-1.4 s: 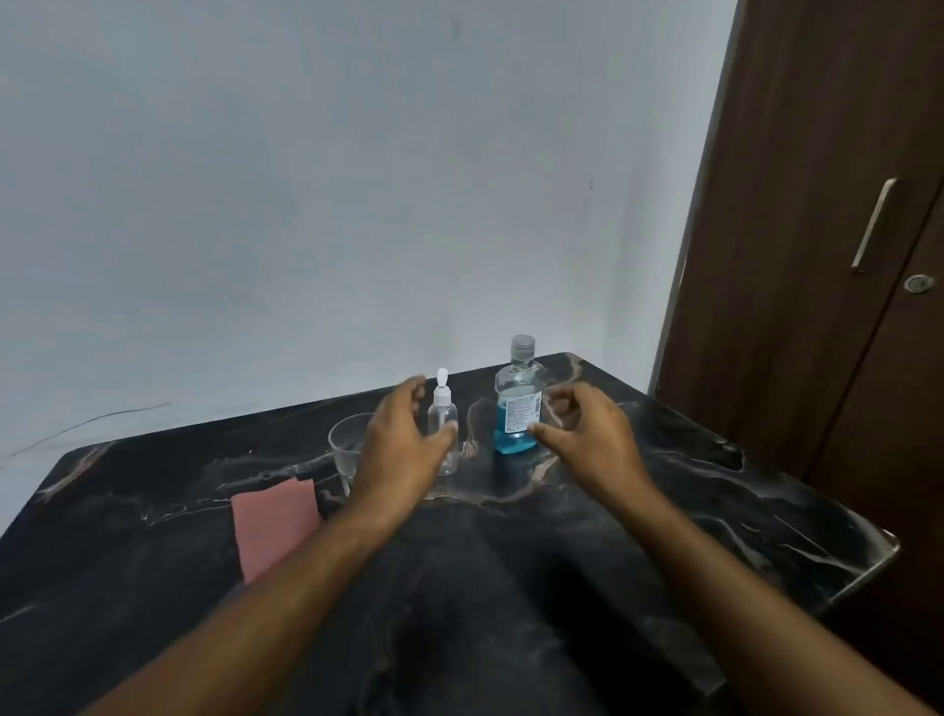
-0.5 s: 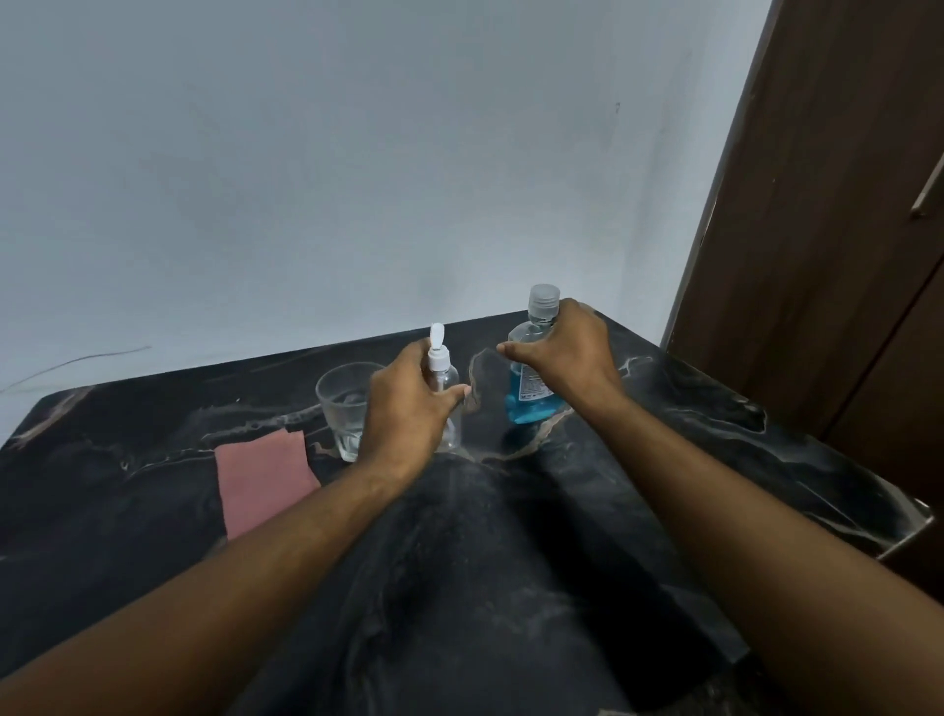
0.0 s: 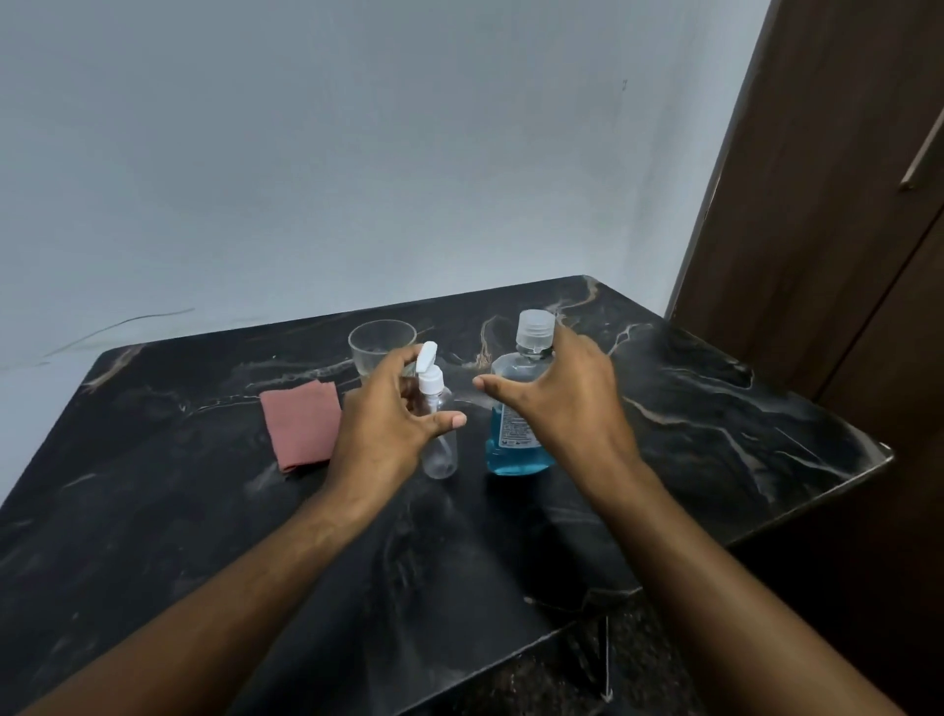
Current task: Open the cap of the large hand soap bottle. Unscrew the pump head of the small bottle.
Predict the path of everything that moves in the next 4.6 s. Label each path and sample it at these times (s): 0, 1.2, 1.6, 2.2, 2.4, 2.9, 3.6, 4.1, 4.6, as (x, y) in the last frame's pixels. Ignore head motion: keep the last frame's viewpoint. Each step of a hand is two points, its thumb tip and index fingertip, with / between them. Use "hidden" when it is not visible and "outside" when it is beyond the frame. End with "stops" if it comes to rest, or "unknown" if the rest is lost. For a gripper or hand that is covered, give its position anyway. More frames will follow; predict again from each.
large clear bottle of blue soap: (522, 413) (537, 425) (548, 426) (543, 424) (547, 423) (520, 424) stops
translucent screw cap: (535, 329) (542, 348) (549, 338) (630, 367) (623, 426) (621, 462) (605, 469) stops
small clear bottle: (437, 437) (440, 435) (440, 435) (440, 435) (440, 435) (440, 435) (426, 468) (425, 494) (416, 482)
white pump head with tube: (429, 372) (441, 377) (441, 377) (441, 377) (441, 377) (441, 377) (458, 382) (457, 370) (452, 374)
left hand: (468, 419)/(429, 341) (534, 418)/(506, 347) (547, 426)/(522, 351) (534, 425)/(511, 349) (530, 442)/(504, 364) (462, 458)/(410, 397) (485, 451)/(437, 425) (494, 451)/(459, 434) (484, 450)/(450, 430)
right hand: (474, 377)/(532, 341) (496, 326)/(552, 347) (543, 343)/(535, 345) (626, 369)/(615, 356) (614, 446)/(615, 418) (599, 474)/(620, 413) (419, 399)/(469, 393) (454, 388)/(456, 382) (433, 399)/(450, 381)

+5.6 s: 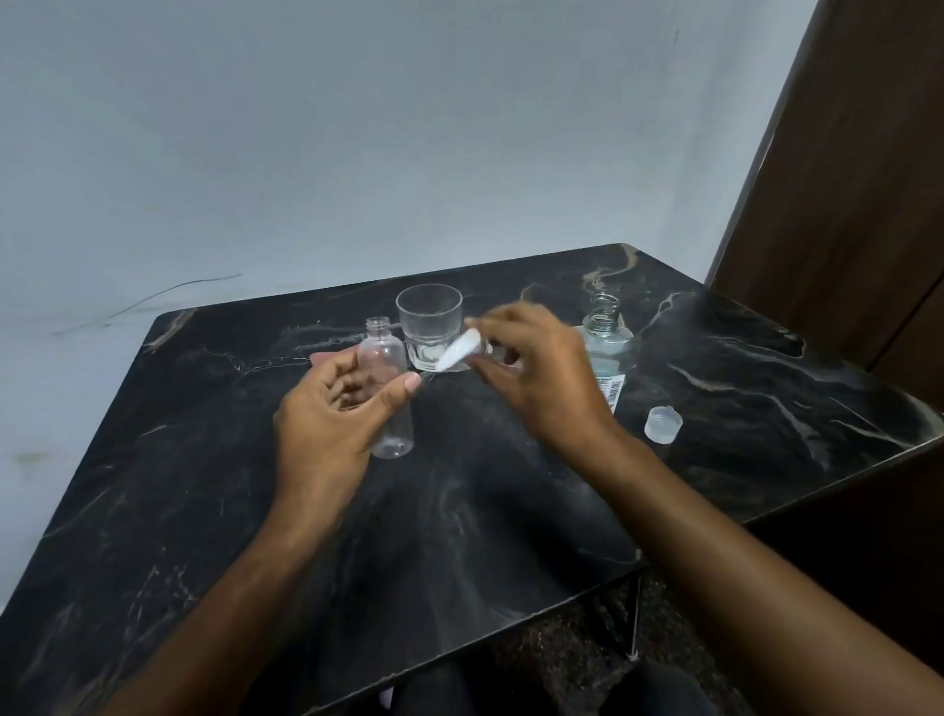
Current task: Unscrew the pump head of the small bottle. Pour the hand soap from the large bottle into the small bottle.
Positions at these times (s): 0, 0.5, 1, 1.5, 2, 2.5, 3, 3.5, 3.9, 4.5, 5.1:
large clear bottle of blue soap: (602, 369) (602, 369) (602, 369) (602, 369) (594, 366) (596, 355) (629, 340) (623, 350) stops
small clear bottle: (385, 390) (382, 371) (416, 379) (510, 421) (516, 415) (515, 398) (527, 383) (523, 391) (523, 395) (518, 398) (516, 401)
white pump head with tube: (470, 345) (436, 442) (404, 426) stops
left hand: (414, 378)/(380, 349) (414, 363)/(377, 328) (438, 377)/(409, 342) (525, 423)/(501, 392) (532, 429)/(512, 393) (534, 417)/(514, 381) (550, 418)/(531, 361) (551, 425)/(530, 366) (552, 429)/(534, 370) (548, 432)/(530, 375) (549, 435)/(532, 377)
right hand: (474, 358)/(467, 324) (440, 434)/(414, 407) (543, 402)/(519, 391) (588, 379)/(626, 318) (582, 385)/(587, 345) (579, 384)/(591, 330) (603, 381)/(609, 312) (614, 388)/(609, 326) (619, 389)/(607, 330) (625, 385)/(604, 332) (626, 386)/(605, 334)

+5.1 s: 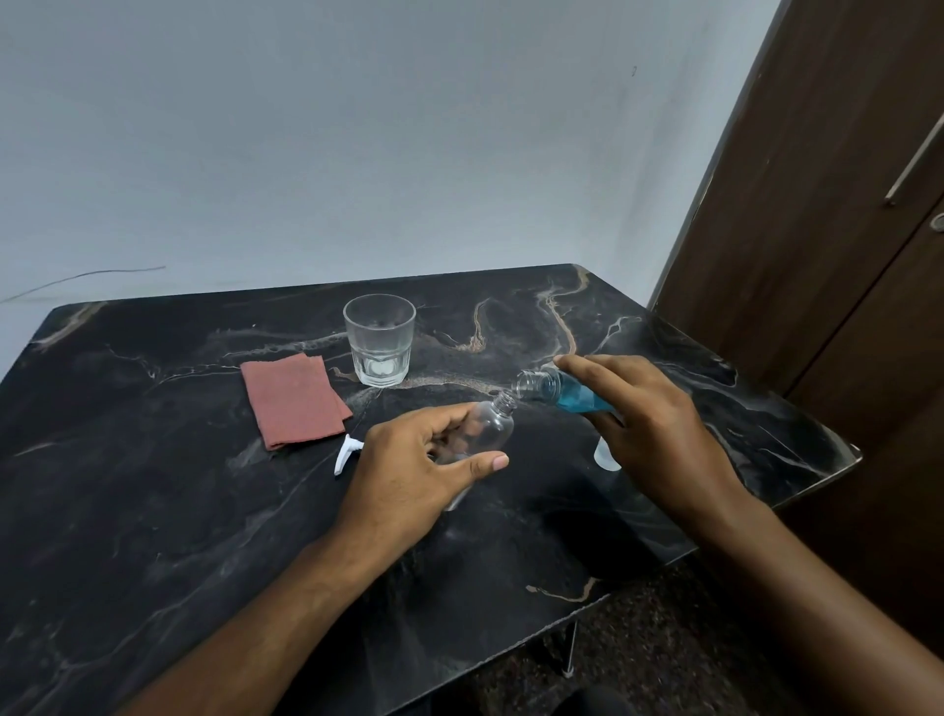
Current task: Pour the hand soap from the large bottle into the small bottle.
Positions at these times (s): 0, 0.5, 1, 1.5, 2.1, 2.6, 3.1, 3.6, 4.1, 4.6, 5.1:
large clear bottle of blue soap: (590, 396) (590, 391) (590, 387) (591, 384) (592, 381) (593, 378) (593, 376) stops
right hand: (582, 413)/(564, 360) (587, 409)/(563, 356) (588, 402)/(562, 351) (588, 399)/(559, 348) (587, 398)/(559, 345) (588, 398)/(557, 344) (587, 396)/(558, 343) stops

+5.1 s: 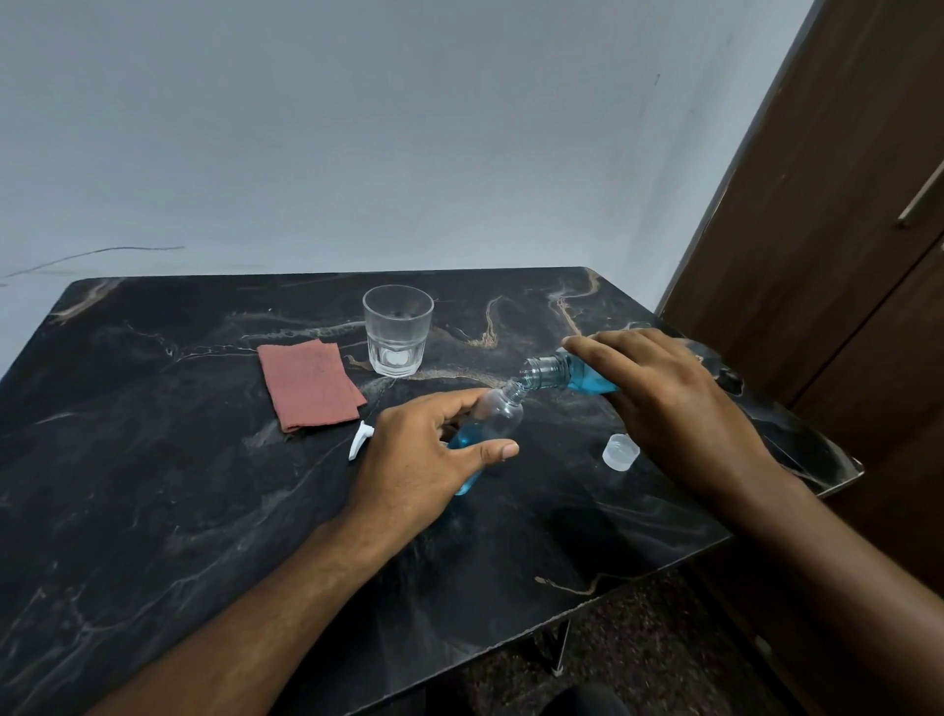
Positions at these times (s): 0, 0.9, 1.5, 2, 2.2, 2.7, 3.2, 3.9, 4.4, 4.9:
large clear bottle of blue soap: (614, 371) (613, 369) (614, 368) (614, 367) (616, 366) (615, 365) (616, 365) (597, 373) (592, 373) (602, 384)
right hand: (607, 390)/(578, 339) (609, 388)/(578, 336) (607, 386)/(576, 336) (608, 386)/(575, 335) (610, 386)/(576, 335) (609, 384)/(573, 334) (611, 386)/(575, 335) (589, 398)/(570, 337) (575, 393)/(576, 328) (575, 383)/(622, 322)

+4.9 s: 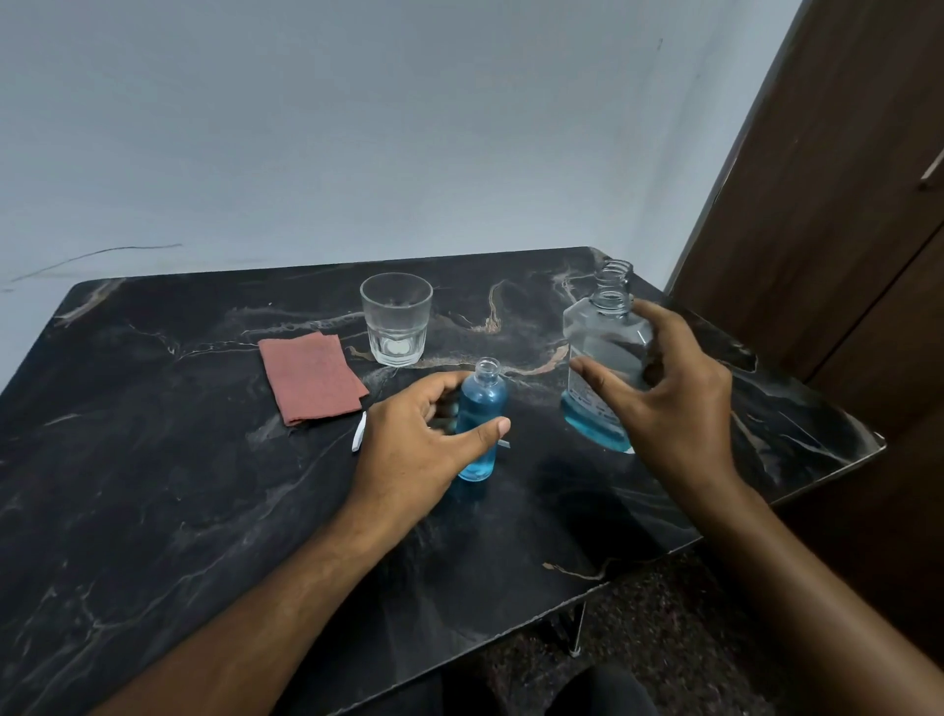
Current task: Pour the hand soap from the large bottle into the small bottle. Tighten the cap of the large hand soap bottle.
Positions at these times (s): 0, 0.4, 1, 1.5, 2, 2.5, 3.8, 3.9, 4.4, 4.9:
large clear bottle of blue soap: (605, 365) (593, 392) (591, 399) (606, 402) (613, 399) (620, 398) (624, 402) (624, 403) (623, 399) (576, 343)
translucent screw cap: (626, 436) (626, 436) (626, 436) (633, 436) (677, 346) (665, 292) (646, 331) (650, 330) (650, 321) (608, 264)
left hand: (505, 426)/(484, 377) (505, 435)/(487, 387) (512, 444)/(488, 392) (550, 420)/(515, 345) (656, 387)/(567, 325) (667, 391)/(574, 340) (669, 390)/(578, 334) (668, 390)/(575, 335) (647, 408)/(564, 295) (542, 454)/(478, 323)
right hand: (578, 366)/(626, 300) (573, 385)/(611, 339) (562, 436)/(616, 350) (616, 450)/(644, 409) (646, 377)/(666, 293) (652, 307)/(621, 262) (574, 301)/(663, 325) (577, 296)/(673, 329) (620, 386)/(621, 345) (589, 327)/(585, 309)

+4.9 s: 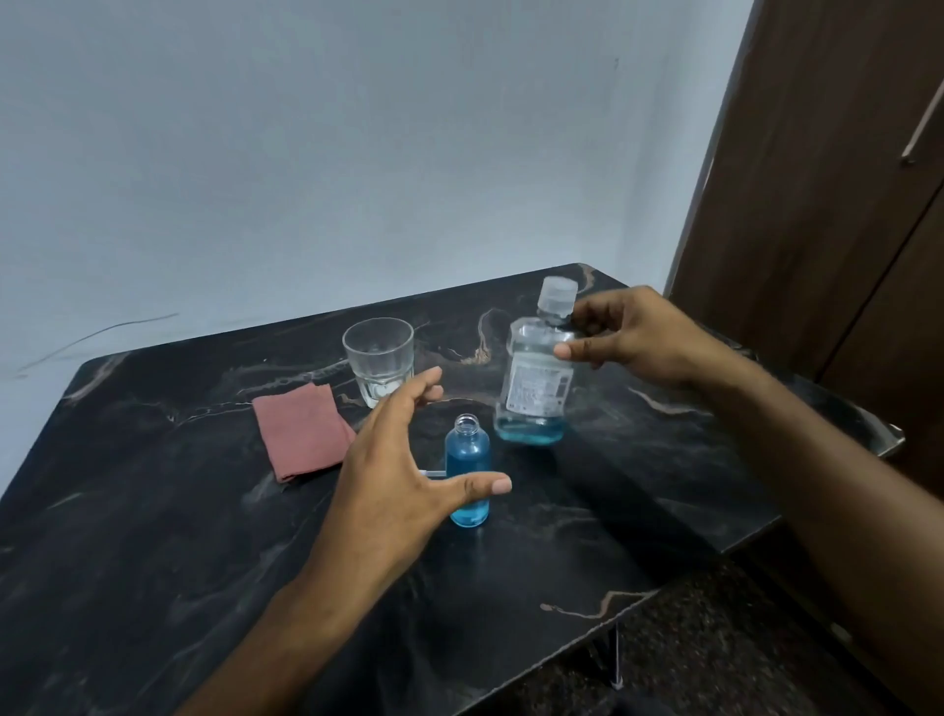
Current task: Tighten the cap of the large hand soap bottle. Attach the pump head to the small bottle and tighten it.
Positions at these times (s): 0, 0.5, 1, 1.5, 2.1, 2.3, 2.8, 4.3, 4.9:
large clear bottle of blue soap: (538, 375) (508, 327) (505, 326) (486, 331) stops
translucent screw cap: (558, 295) (514, 266) (510, 264) (496, 270) stops
small clear bottle: (468, 471) (468, 471) (464, 464) (459, 470) (401, 481) (403, 476) (436, 467) (432, 460) (438, 465)
white pump head with tube: (432, 474) (432, 474) (432, 474) (432, 474) (379, 472) (371, 422) (500, 254) (423, 383) (428, 390)
left hand: (512, 494)/(444, 365) (482, 501)/(445, 418) (493, 503)/(462, 433) (497, 479)/(464, 462) (441, 483)/(414, 463) (441, 477)/(413, 462) (469, 470)/(449, 454) (463, 454)/(443, 445) (472, 464)/(444, 466)
right hand: (559, 353)/(554, 336) (524, 308)/(518, 291) (523, 329)/(550, 250) (465, 396)/(464, 385) (387, 448)/(392, 450) (390, 428)/(396, 424) (505, 255)/(510, 262) (441, 387)/(445, 378) (415, 407)/(449, 401)

